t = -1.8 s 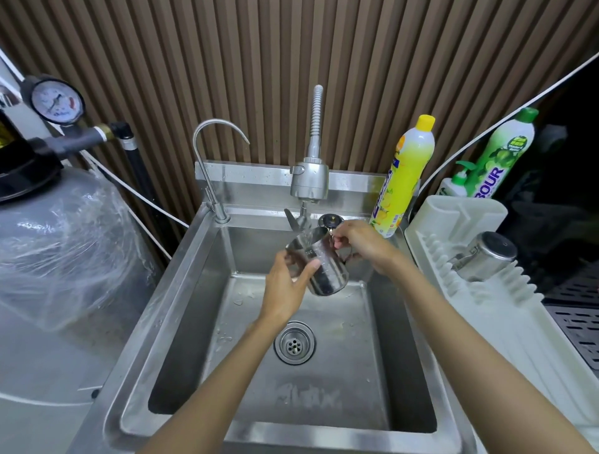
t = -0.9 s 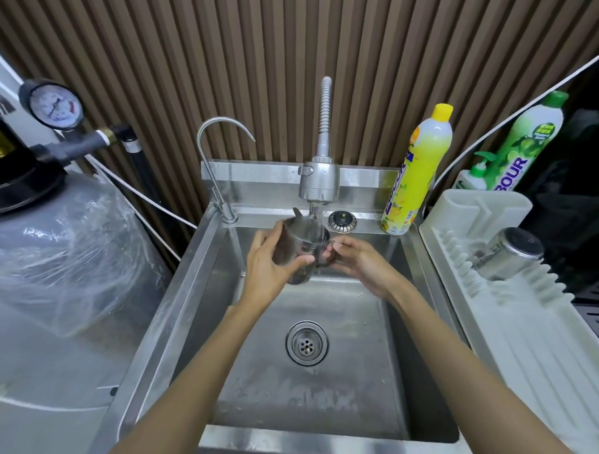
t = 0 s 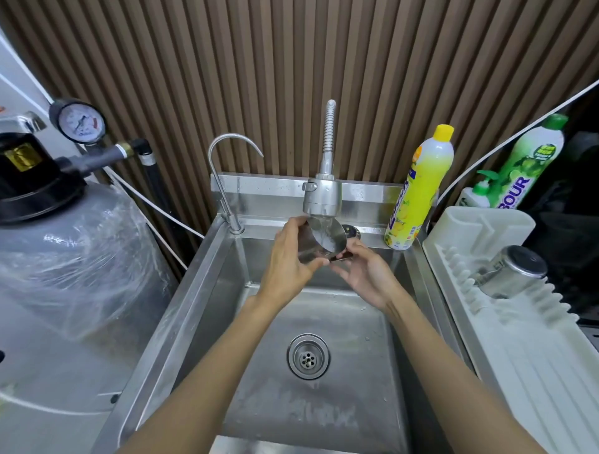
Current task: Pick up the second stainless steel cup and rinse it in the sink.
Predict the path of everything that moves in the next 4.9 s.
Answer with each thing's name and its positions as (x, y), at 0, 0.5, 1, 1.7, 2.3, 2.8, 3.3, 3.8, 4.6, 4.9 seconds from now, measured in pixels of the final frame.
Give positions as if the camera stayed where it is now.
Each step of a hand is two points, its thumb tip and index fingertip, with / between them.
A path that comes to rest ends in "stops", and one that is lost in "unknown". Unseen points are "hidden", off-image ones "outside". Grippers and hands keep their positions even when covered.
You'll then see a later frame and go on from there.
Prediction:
stainless steel cup with handle: (320, 240) (339, 262) (315, 231) (344, 257) (318, 233) (340, 255) (305, 241) (311, 258) (326, 243) (324, 254)
left hand: (332, 261)/(310, 220) (351, 270)/(316, 260) (329, 250)/(298, 221) (352, 266)/(320, 253) (335, 253)/(303, 216) (345, 269)/(317, 251) (316, 260)/(289, 230) (322, 269)/(295, 243) (327, 273)/(313, 259) (336, 264)/(306, 244)
right hand: (340, 245)/(344, 249) (353, 229)/(355, 247) (345, 227)/(345, 230) (363, 221)/(358, 240) (343, 231)/(343, 233) (360, 228)/(356, 238) (333, 237)/(333, 239) (335, 243)/(337, 249) (327, 268)/(324, 266) (337, 250)/(345, 256)

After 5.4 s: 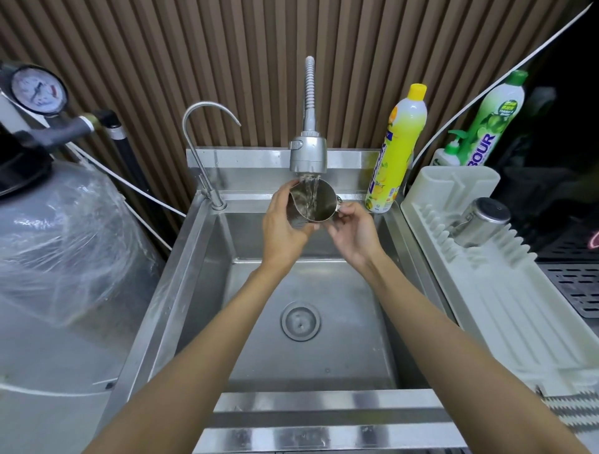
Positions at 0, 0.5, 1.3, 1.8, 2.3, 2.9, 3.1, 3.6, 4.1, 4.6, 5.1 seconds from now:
stainless steel cup with handle: (312, 203) (313, 244) (301, 197) (318, 237) (307, 207) (306, 233) (322, 225) (302, 204) (303, 228) (310, 201) (291, 203)
left hand: (320, 227)/(299, 182) (331, 227)/(295, 226) (309, 220)/(287, 181) (324, 216)/(298, 220) (325, 223)/(290, 209) (326, 214)/(290, 209) (331, 229)/(300, 227) (321, 222)/(284, 198) (328, 230)/(287, 217) (326, 218)/(292, 202) (309, 223)/(283, 187)
right hand: (336, 211)/(345, 211) (334, 217)/(334, 227) (325, 200)/(333, 200) (338, 207)/(333, 216) (332, 196)/(338, 193) (329, 217)/(323, 225) (336, 200)/(340, 214) (324, 200)/(336, 200) (325, 209)/(324, 213) (325, 187)/(325, 185) (313, 209)/(315, 206)

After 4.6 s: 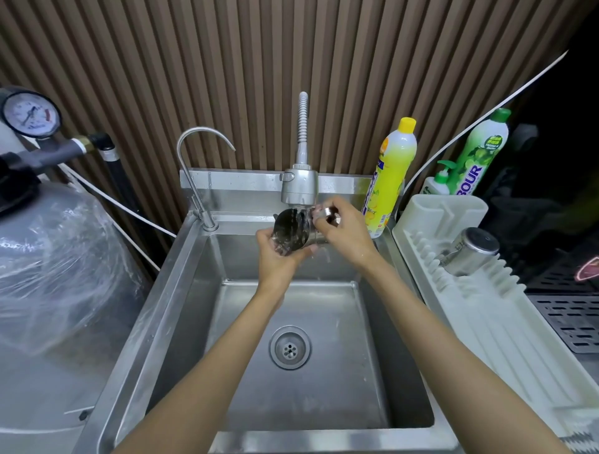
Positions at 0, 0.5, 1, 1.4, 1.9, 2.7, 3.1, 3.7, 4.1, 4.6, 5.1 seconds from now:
stainless steel cup with handle: (301, 229) (282, 231) (309, 246) (287, 217) (294, 246) (294, 223) (290, 239) (319, 240) (298, 224) (297, 260) (301, 248)
left hand: (318, 246)/(284, 230) (300, 252)/(275, 214) (318, 247)/(288, 236) (306, 236)/(271, 211) (322, 245)/(286, 218) (310, 243)/(280, 208) (315, 246)/(285, 213) (329, 258)/(295, 241) (314, 244)/(289, 209) (318, 241)/(286, 220) (316, 268)/(287, 245)
right hand: (317, 216)/(317, 214) (304, 236)/(306, 234) (325, 219)/(333, 224) (317, 209)/(321, 208) (321, 240)/(315, 244) (324, 219)/(334, 221) (315, 241)/(315, 246) (323, 216)/(338, 220) (323, 232)/(333, 233) (319, 239)/(312, 245) (307, 238)/(306, 233)

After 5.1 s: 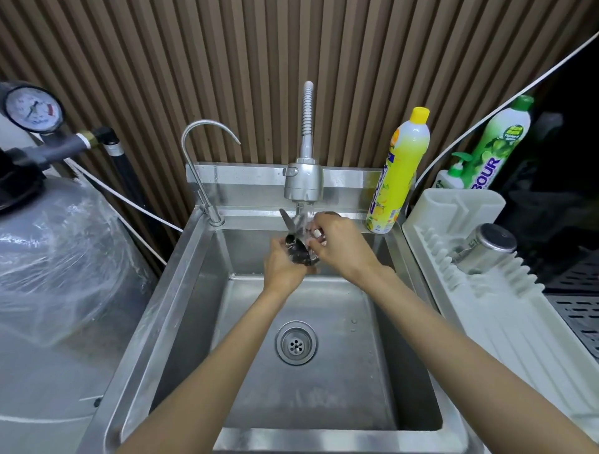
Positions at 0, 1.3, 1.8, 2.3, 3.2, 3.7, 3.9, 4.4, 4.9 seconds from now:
stainless steel cup with handle: (306, 245) (305, 220) (320, 273) (309, 222) (327, 268) (297, 219) (295, 220) (305, 272) (307, 225)
left hand: (322, 266)/(292, 242) (312, 240)/(290, 195) (335, 270)/(296, 260) (324, 245)/(291, 211) (334, 265)/(305, 267) (314, 242)/(282, 214) (306, 242)/(282, 200) (321, 259)/(288, 251) (319, 251)/(287, 227)
right hand: (311, 235)/(311, 230) (326, 227)/(337, 233) (334, 243)/(335, 245) (337, 220)/(352, 224) (331, 233)/(336, 236) (328, 209)/(338, 214) (318, 229)/(327, 228) (328, 245)/(324, 247) (330, 210)/(341, 217)

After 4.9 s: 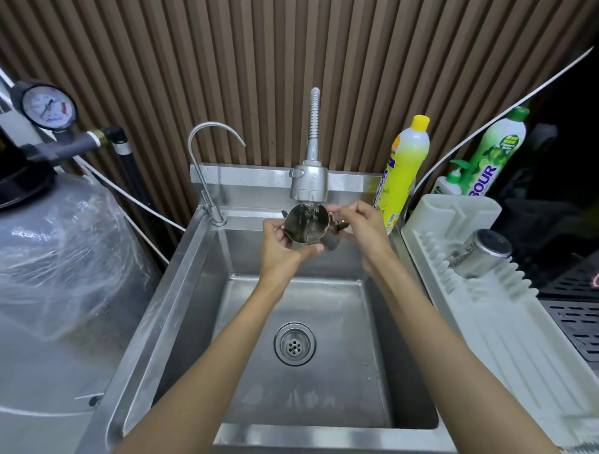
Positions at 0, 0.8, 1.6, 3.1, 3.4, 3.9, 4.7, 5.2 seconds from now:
stainless steel cup with handle: (311, 226) (328, 262) (303, 239) (304, 265) (324, 245) (303, 228) (316, 228) (290, 244)
left hand: (321, 251)/(291, 228) (325, 253)/(302, 249) (322, 259)/(294, 224) (330, 255)/(293, 235) (337, 268)/(300, 244) (319, 248)/(293, 208) (334, 252)/(296, 222) (321, 226)/(281, 210)
right hand: (333, 212)/(344, 218) (343, 222)/(341, 230) (325, 233)/(327, 237) (330, 242)/(325, 244) (327, 218)/(343, 227) (322, 228)/(330, 231) (334, 206)/(342, 216) (323, 230)/(321, 231)

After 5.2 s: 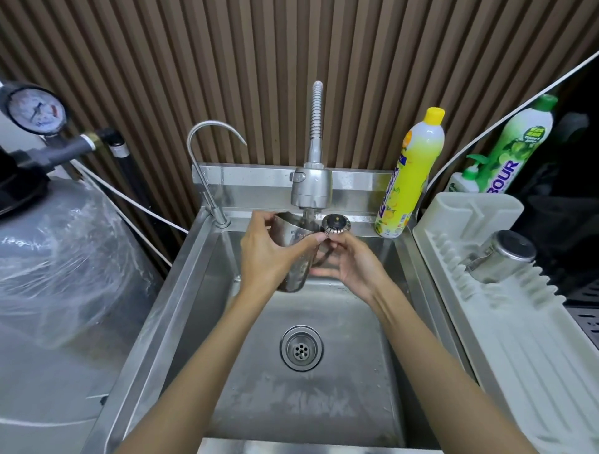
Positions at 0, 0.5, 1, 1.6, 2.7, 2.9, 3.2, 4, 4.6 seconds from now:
stainless steel cup with handle: (293, 251) (334, 253) (302, 230) (327, 265) (307, 270) (324, 251) (311, 226) (316, 263) (311, 247)
left hand: (325, 233)/(283, 215) (332, 261)/(309, 243) (326, 245)/(290, 213) (333, 258)/(309, 251) (326, 245)/(295, 241) (323, 263)/(299, 243) (333, 247)/(296, 217) (326, 264)/(296, 246) (308, 284)/(306, 273)
right hand: (328, 235)/(326, 236) (349, 219)/(360, 230) (332, 224)/(338, 225) (343, 225)/(342, 237) (338, 241)/(328, 246) (337, 221)/(351, 234) (345, 211)/(355, 214) (339, 233)/(347, 240) (308, 269)/(300, 261)

